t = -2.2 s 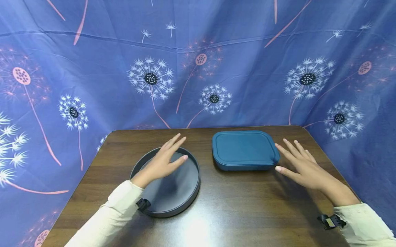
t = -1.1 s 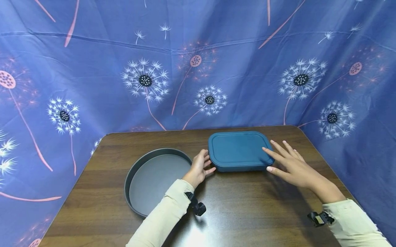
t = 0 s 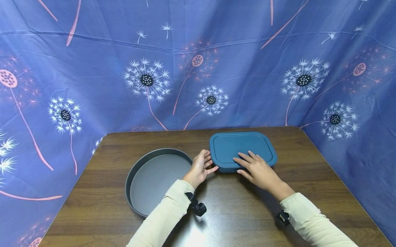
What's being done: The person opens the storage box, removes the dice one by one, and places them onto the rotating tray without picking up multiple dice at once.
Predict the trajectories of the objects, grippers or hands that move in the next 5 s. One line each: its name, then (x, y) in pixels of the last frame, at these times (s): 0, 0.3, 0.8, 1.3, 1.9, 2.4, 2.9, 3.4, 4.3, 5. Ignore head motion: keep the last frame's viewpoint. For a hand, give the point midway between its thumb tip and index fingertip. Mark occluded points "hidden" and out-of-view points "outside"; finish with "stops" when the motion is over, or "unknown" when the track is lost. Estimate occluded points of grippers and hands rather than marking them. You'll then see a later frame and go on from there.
left hand: (214, 153) (214, 153) (215, 153) (215, 153) (215, 155) (217, 160) stops
right hand: (240, 166) (241, 166) (241, 165) (242, 166) (242, 166) (242, 167) (242, 168) (233, 165) (233, 164) (233, 158)

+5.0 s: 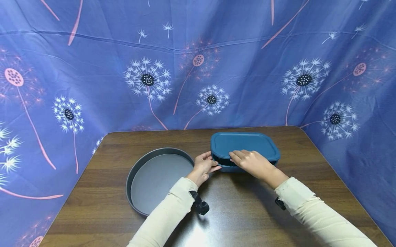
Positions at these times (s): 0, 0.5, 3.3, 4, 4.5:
teal storage box lid: (245, 146) (247, 140) (307, 182) stops
right hand: (234, 158) (239, 145) (326, 166) (317, 167) (318, 167)

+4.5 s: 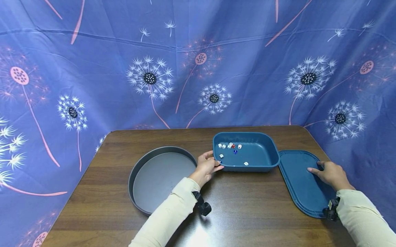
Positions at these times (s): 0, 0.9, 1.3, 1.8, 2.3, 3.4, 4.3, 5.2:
left hand: (221, 159) (213, 144) (167, 129) (136, 152) (139, 166) (136, 171) stops
right hand: (321, 167) (321, 162) (319, 153) (308, 148) (302, 147) (277, 145) (251, 158) (253, 164)

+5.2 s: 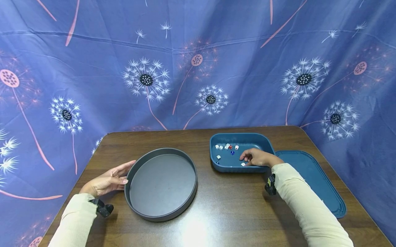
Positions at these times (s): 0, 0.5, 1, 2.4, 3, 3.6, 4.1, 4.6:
white die: (243, 164) (243, 163) (244, 161) (186, 160) (167, 175) (165, 179) stops
right hand: (250, 164) (249, 165) (248, 163) (188, 162) (169, 177) (167, 182) (166, 179) (172, 168)

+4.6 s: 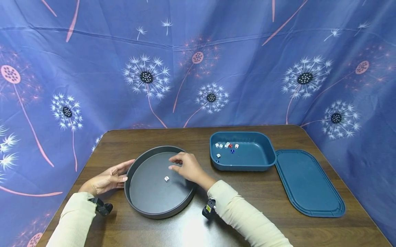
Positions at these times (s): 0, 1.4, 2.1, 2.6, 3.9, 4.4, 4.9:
blue die: (233, 151) (233, 151) (233, 151) (232, 151) (230, 146) (209, 140) (182, 152)
right hand: (172, 166) (239, 147) (237, 151) (236, 154) (235, 148) (213, 142) (184, 156)

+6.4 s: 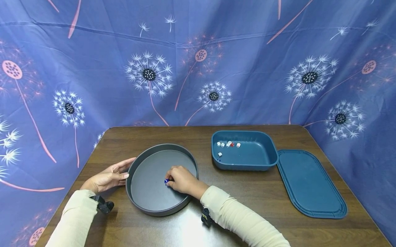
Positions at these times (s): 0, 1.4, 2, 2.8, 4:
right hand: (169, 184) (200, 145) (223, 143) (225, 155) (224, 157)

